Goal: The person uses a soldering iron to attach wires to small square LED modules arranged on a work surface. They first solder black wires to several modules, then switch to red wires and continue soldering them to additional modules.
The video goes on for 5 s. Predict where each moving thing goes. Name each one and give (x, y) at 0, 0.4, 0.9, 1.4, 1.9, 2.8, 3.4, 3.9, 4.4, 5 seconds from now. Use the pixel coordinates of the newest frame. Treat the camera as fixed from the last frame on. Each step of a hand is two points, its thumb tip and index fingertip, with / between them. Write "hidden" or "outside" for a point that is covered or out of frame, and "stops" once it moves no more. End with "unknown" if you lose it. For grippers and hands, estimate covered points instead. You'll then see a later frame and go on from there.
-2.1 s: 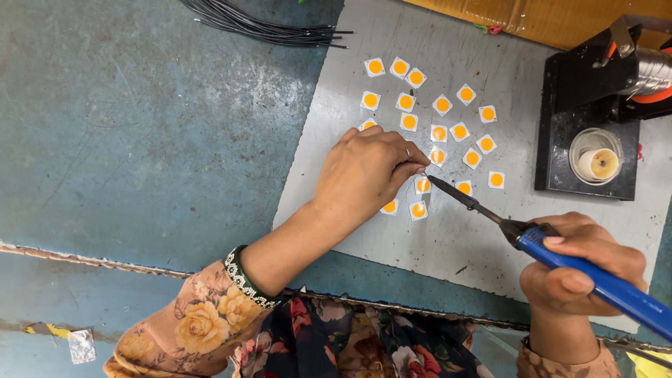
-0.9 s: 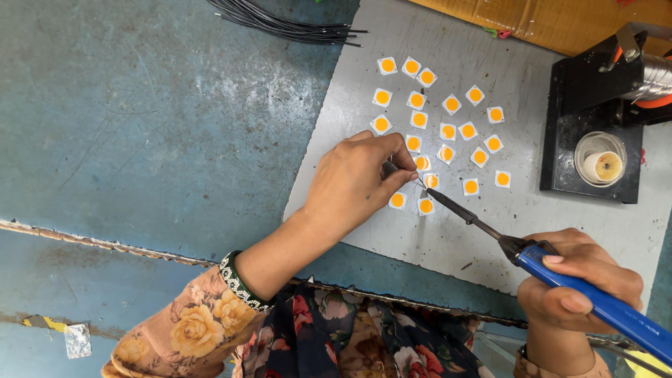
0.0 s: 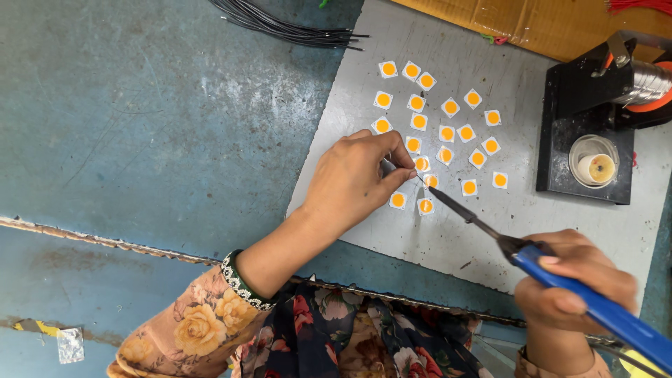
blue-handled soldering iron: (533, 259) (536, 258) (541, 230) (542, 233) (551, 236) (526, 214) (546, 207) (542, 193) (537, 202) (551, 198)
short piece of silver solder wire: (421, 181) (424, 183) (427, 161) (429, 164) (429, 162) (415, 156) (417, 134) (426, 138) (423, 151) (408, 124)
left hand: (410, 174)/(402, 167) (415, 177)/(408, 169) (417, 154)/(409, 146) (419, 159)/(414, 151) (419, 155)/(408, 145) (409, 152)/(400, 143) (409, 129)/(405, 123) (417, 130)/(410, 125) (418, 145)/(412, 141) (404, 120)/(406, 112)
right hand: (575, 282)/(574, 249) (574, 283)/(576, 252) (579, 262)/(586, 229) (578, 262)/(582, 228) (596, 270)/(595, 230) (559, 243)/(565, 206) (589, 234)/(588, 203) (577, 215)/(575, 186) (579, 224)/(577, 197) (595, 226)/(592, 194)

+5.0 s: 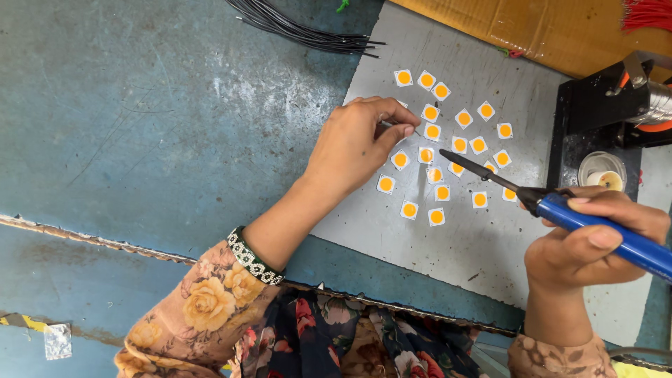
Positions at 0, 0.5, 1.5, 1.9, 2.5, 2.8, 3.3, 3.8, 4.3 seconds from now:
blue-handled soldering iron: (555, 208) (532, 196) (544, 196) (556, 171) (546, 172) (542, 176) (541, 180) (521, 187) (581, 197)
short piece of silver solder wire: (417, 132) (420, 147) (419, 125) (436, 114) (429, 120) (428, 119) (426, 119) (424, 121) (440, 127)
left hand: (413, 129)/(414, 121) (416, 142)/(412, 137) (408, 121)/(410, 108) (427, 105)/(428, 95) (419, 109)/(417, 100) (419, 108)/(418, 99) (415, 108)/(415, 100) (412, 110)/(413, 105) (428, 118)/(423, 112)
right hand: (599, 235)/(595, 205) (568, 216)/(562, 189) (591, 212)/(581, 189) (597, 183)/(589, 167) (584, 186)/(577, 171) (579, 192)/(576, 175) (577, 200)/(577, 176) (541, 213)/(552, 184) (635, 219)/(613, 190)

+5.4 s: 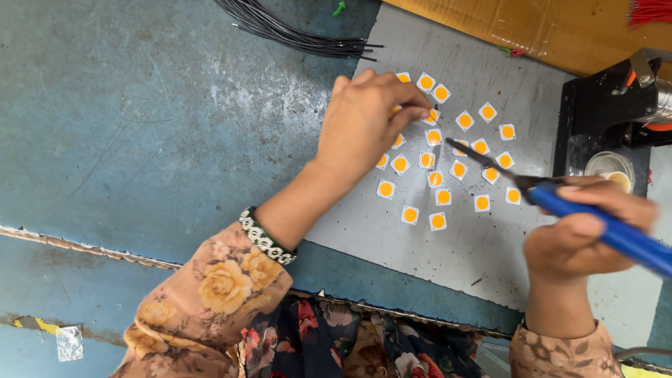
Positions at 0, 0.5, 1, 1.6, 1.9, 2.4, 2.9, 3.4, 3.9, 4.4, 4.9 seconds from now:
blue-handled soldering iron: (549, 195) (640, 230) (647, 220) (609, 222) (597, 220) (593, 226) (588, 230) (578, 199) (567, 198) (586, 202) (631, 210)
short piece of silver solder wire: (435, 123) hidden hidden (475, 139) (466, 139) (464, 141) (468, 132) (450, 132) (448, 132) (451, 124) (488, 140)
left hand: (424, 111)/(421, 109) (444, 121)/(465, 103) (459, 108)/(478, 78) (462, 130)/(462, 119) (456, 127)/(455, 118) (454, 129)/(454, 120) (455, 118)/(454, 111) (437, 113)/(435, 106) (437, 113)/(436, 106) (440, 107)/(438, 101) (484, 124)/(480, 118)
right hand: (592, 223)/(592, 193) outside/(659, 239) outside/(668, 221) (664, 249)/(639, 222) (651, 247)/(627, 217) (642, 254)/(624, 221) (634, 265)/(623, 231) (622, 221)/(603, 200) (609, 219)/(594, 197) (637, 229)/(620, 201) outside/(662, 208)

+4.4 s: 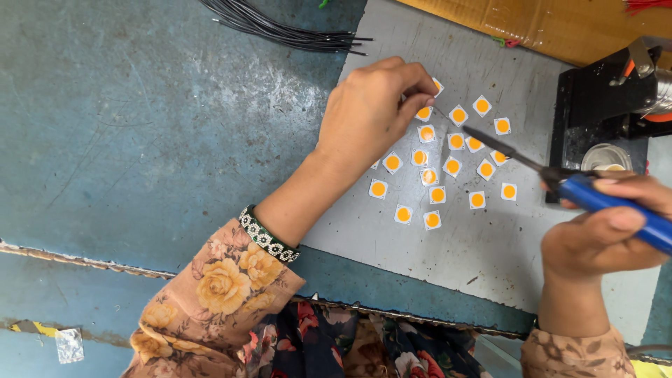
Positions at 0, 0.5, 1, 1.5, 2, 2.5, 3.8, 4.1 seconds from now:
blue-handled soldering iron: (579, 190) (623, 196) (608, 196) (591, 200) (588, 204) (580, 203) outside (655, 228)
short piece of silver solder wire: (442, 113) (480, 129) (479, 130) (477, 128) (465, 130) (463, 131) (514, 142) (512, 148)
left hand: (430, 97)/(428, 90) (475, 113)/(471, 107) (468, 112)/(466, 109) (471, 112)/(466, 108) (453, 113)/(454, 108) (453, 113)/(452, 109) (509, 127)/(505, 125) (510, 132)/(506, 130)
right hand: (629, 216)/(612, 188) outside/(653, 193) outside/(640, 191) (648, 216)/(626, 197) (637, 225)/(626, 201) (627, 223)/(619, 201) outside outside

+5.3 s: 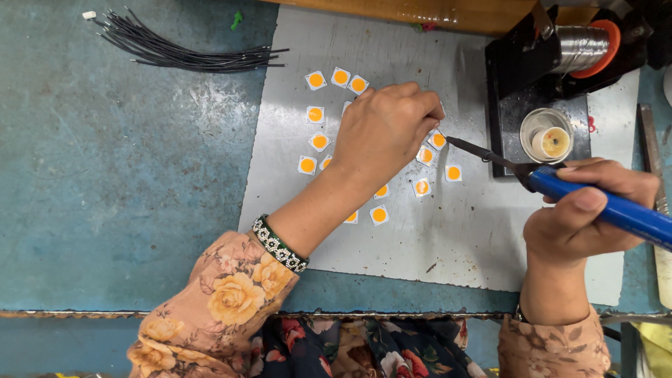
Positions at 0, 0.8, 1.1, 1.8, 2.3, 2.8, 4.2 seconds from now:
blue-handled soldering iron: (547, 182) (544, 190) (540, 191) (541, 192) (535, 192) (531, 195) (548, 201)
short piece of silver solder wire: (440, 132) (423, 141) (421, 141) (419, 146) (416, 145) (417, 146) (423, 161)
left hand: (436, 119)/(431, 119) (413, 126)/(411, 125) (414, 126)/(411, 127) (410, 130)/(406, 128) (409, 132)/(405, 130) (410, 133)/(406, 131) (413, 150)/(415, 147)
right hand: (586, 194)/(580, 178) (590, 208)/(585, 183) (584, 207)/(580, 183) (587, 212)/(583, 185) (583, 210)/(577, 184) (576, 210)/(573, 185) (609, 219)/(582, 194)

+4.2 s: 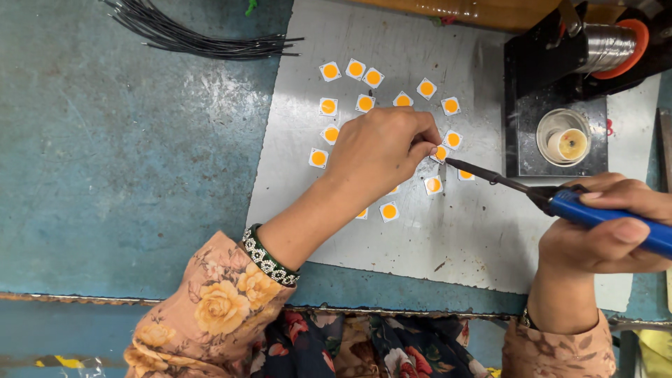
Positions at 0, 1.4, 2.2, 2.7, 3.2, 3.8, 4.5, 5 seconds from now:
blue-handled soldering iron: (568, 204) (612, 213) (588, 229) (569, 234) (585, 211) (574, 210) (591, 215) (567, 226)
short piece of silver solder wire: (439, 156) (453, 158) (466, 162) (467, 160) (457, 152) (456, 154) (450, 131) (439, 169)
left hand: (430, 144)/(432, 141) (451, 150)/(443, 144) (464, 152)/(456, 149) (466, 153)/(458, 149) (454, 143)/(445, 139) (454, 143)/(446, 142) (445, 123)/(440, 120) (435, 162)/(432, 158)
right hand: (635, 226)/(604, 198) outside/(629, 225) (656, 255)/(627, 228) (619, 264)/(617, 241) (646, 245)/(627, 218) (631, 229)/(609, 205) (655, 242)/(623, 215) (624, 249)/(605, 225)

